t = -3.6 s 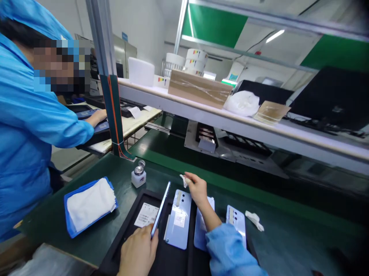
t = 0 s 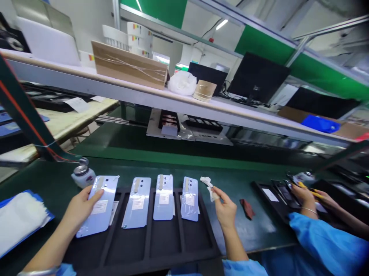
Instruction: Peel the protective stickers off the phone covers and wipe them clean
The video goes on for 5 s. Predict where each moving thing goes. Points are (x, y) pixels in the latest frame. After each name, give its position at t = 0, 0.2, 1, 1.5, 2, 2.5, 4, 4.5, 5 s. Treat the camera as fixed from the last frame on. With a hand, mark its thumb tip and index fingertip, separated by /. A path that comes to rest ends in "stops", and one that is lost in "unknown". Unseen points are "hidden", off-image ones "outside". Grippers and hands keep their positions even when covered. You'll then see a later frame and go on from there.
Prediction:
small white wiping cloth: (211, 192) (214, 196) (216, 198) stops
clear protective film: (190, 199) (190, 199) (190, 199) (191, 200) (205, 177) hidden hidden hidden hidden
left hand: (104, 189)/(101, 186) (107, 187)/(99, 184) (180, 219)/(185, 209) (186, 228)/(191, 220) (190, 232)/(197, 213) (185, 230)/(197, 215) (164, 232)/(175, 223) (158, 222)/(168, 217) (163, 221)/(173, 215)
right hand: (214, 194)/(211, 188) (218, 197)/(215, 192) (187, 219)/(183, 214) (197, 199)/(197, 202) (215, 167)/(216, 171) (203, 179)/(202, 181) (173, 189)/(170, 191) (177, 216)/(173, 214) (178, 207)/(170, 189)

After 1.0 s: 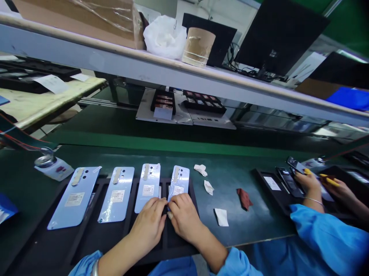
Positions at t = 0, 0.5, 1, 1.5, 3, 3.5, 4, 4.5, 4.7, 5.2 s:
clear protective film: (179, 186) (179, 191) (197, 166) hidden hidden hidden hidden hidden hidden hidden
clear protective film: (148, 188) (148, 188) (148, 188) (148, 188) (148, 188) (148, 188) (148, 193) (58, 245) (30, 249) (40, 255)
left hand: (161, 214)/(168, 203) (168, 223)/(176, 214) (174, 227)/(184, 206) (170, 223)/(184, 207) (142, 229)/(155, 218) (133, 220)/(147, 214) (143, 216)/(154, 209) (56, 234)/(69, 228) (28, 222)/(43, 214) (31, 237)/(50, 223)
right hand: (171, 213)/(167, 208) (184, 192)/(184, 194) (208, 155)/(209, 159) (194, 168)/(193, 171) (156, 182)/(151, 184) (156, 213)/(151, 212) (162, 200)/(154, 181) (157, 197)/(147, 187) (123, 215)/(117, 208) (105, 223)/(99, 225)

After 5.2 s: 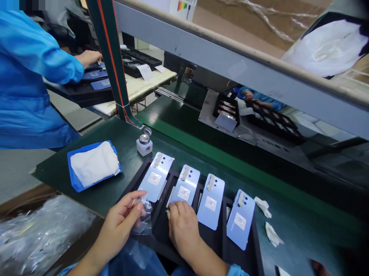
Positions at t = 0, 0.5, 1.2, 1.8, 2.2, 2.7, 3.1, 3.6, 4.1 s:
clear protective film: (142, 219) (164, 247) (173, 232) hidden hidden hidden hidden hidden hidden
clear protective film: (184, 190) (183, 193) (235, 161) (148, 228) (179, 198) (175, 207) (159, 216) (139, 228) (143, 223)
left hand: (142, 202)/(145, 194) (168, 221)/(179, 216) (177, 209)/(185, 198) (149, 217)/(153, 222) (157, 214)/(164, 206) (179, 188)/(183, 189) unknown
right hand: (173, 212)/(168, 212) (184, 200)/(183, 205) (249, 193)/(246, 193) (158, 240)/(154, 240) (195, 189)/(192, 177) (194, 201)/(190, 186) (197, 199)/(192, 187) (179, 164)/(178, 155) (166, 172)/(160, 167)

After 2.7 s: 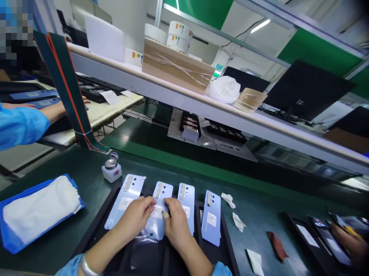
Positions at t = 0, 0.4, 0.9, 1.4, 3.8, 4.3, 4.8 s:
clear protective film: (151, 228) (134, 246) (110, 271) (115, 262) hidden hidden hidden
right hand: (169, 215)/(163, 201) (171, 211)/(165, 201) (151, 182)/(149, 173) (137, 192)/(131, 189) unknown

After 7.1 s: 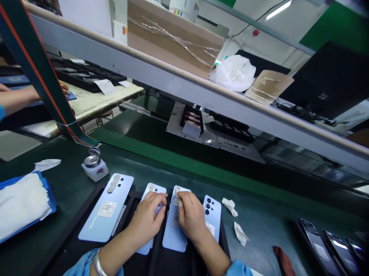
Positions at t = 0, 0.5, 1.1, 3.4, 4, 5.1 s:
left hand: (162, 205)/(166, 207) (162, 209)/(172, 206) (164, 207)/(177, 194) (184, 233)/(190, 228) (179, 243)/(189, 232) (173, 193)/(177, 192)
right hand: (184, 205)/(176, 196) (178, 211)/(172, 198) (179, 221)/(172, 211) (188, 185)/(179, 181) (186, 188)/(178, 184) (175, 234)/(170, 219)

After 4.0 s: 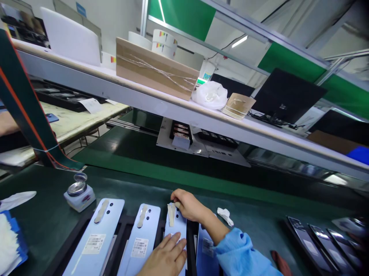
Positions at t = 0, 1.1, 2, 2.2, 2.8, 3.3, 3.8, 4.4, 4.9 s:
beige camera lens sticker: (171, 214) (171, 214) (171, 214) (171, 214) (171, 214) (173, 217) (174, 231) (145, 220) (143, 218)
left hand: (180, 270)/(189, 254) (168, 211)/(173, 210) (175, 200)/(174, 205) (174, 201)/(176, 205) (173, 201)/(178, 203) (173, 207)/(173, 210) (169, 234)/(170, 239) (143, 214)/(136, 219) (143, 205)/(146, 205)
right hand: (181, 204)/(172, 200) (174, 259)/(167, 242) (166, 263)/(165, 244) (166, 263)/(164, 244) (166, 257)/(162, 244) (166, 262)/(164, 245) (168, 262)/(164, 246) (172, 267)/(162, 247) (171, 265)/(162, 245)

